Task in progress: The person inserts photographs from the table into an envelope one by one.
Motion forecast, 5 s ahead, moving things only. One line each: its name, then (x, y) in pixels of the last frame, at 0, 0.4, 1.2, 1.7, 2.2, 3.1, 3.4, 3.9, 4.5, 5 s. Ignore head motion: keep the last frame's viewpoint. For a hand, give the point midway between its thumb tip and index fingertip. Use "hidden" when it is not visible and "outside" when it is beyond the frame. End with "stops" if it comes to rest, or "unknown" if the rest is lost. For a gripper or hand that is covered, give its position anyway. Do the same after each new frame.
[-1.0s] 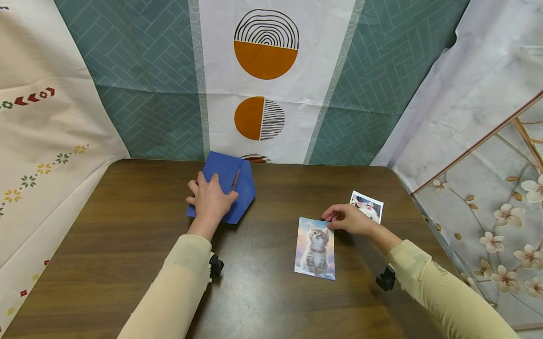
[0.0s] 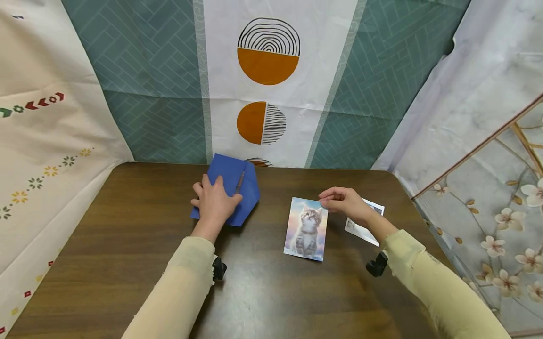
blue envelope: (227, 189) (231, 190) (234, 190) (236, 191) (240, 191) stops
kitten photograph: (306, 229) (286, 216) (260, 207) (262, 196) (258, 196) stops
left hand: (227, 185) (230, 185) (234, 185) (236, 186) stops
right hand: (319, 201) (300, 190) (270, 181) (272, 172) (265, 172) (269, 173) (267, 180) (265, 182) (263, 177) (261, 174)

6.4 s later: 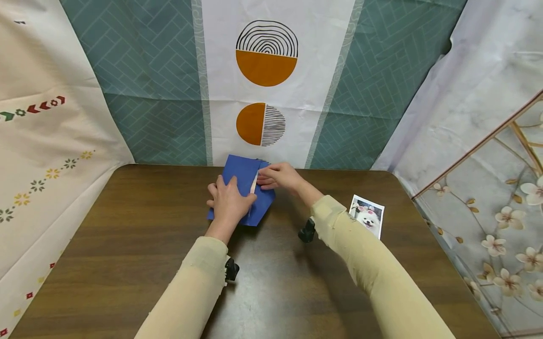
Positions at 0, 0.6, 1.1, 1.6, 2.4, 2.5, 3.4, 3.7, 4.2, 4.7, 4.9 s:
white dog photograph: (367, 218) (367, 218) (367, 218) (367, 218) (367, 218) (367, 218) (366, 217) (365, 216) (362, 215) (346, 213) (341, 212)
right hand: (257, 172) (290, 174) (331, 183) (359, 188) (380, 201) (380, 203) (376, 210) (376, 211) (373, 206) (360, 198) (355, 197)

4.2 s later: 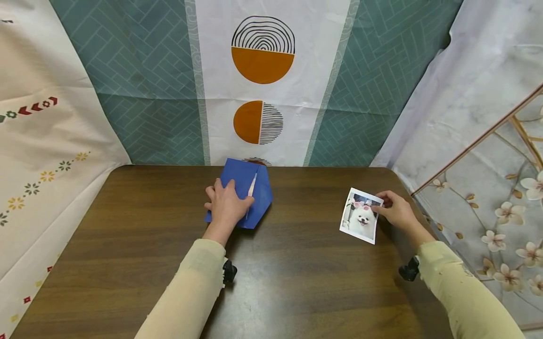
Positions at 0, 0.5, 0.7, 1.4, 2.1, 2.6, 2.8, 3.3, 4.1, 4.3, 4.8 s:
white dog photograph: (361, 216) (346, 214) (341, 213) (305, 209) (273, 208) (267, 201) (266, 200) (263, 199) stops
right hand: (373, 204) (359, 195) (354, 194) (319, 188) (285, 187) (281, 183) (278, 181) (271, 182) (271, 178) (270, 179) (265, 178)

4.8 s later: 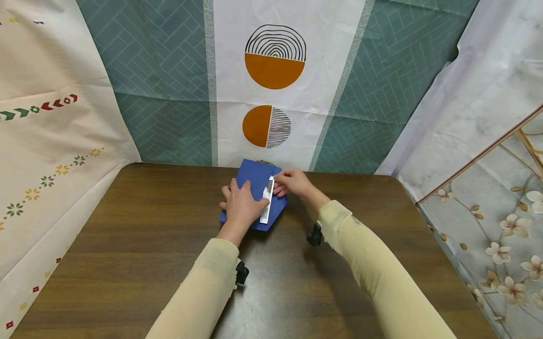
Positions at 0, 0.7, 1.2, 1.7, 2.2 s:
blue envelope: (254, 194) (255, 193) (253, 194) (246, 202) (241, 210)
white dog photograph: (267, 200) (267, 192) (266, 191) (259, 197) (254, 204)
left hand: (255, 190) (256, 189) (254, 190) (247, 197) (243, 205)
right hand: (271, 180) (269, 178) (270, 179) (291, 180) (313, 190)

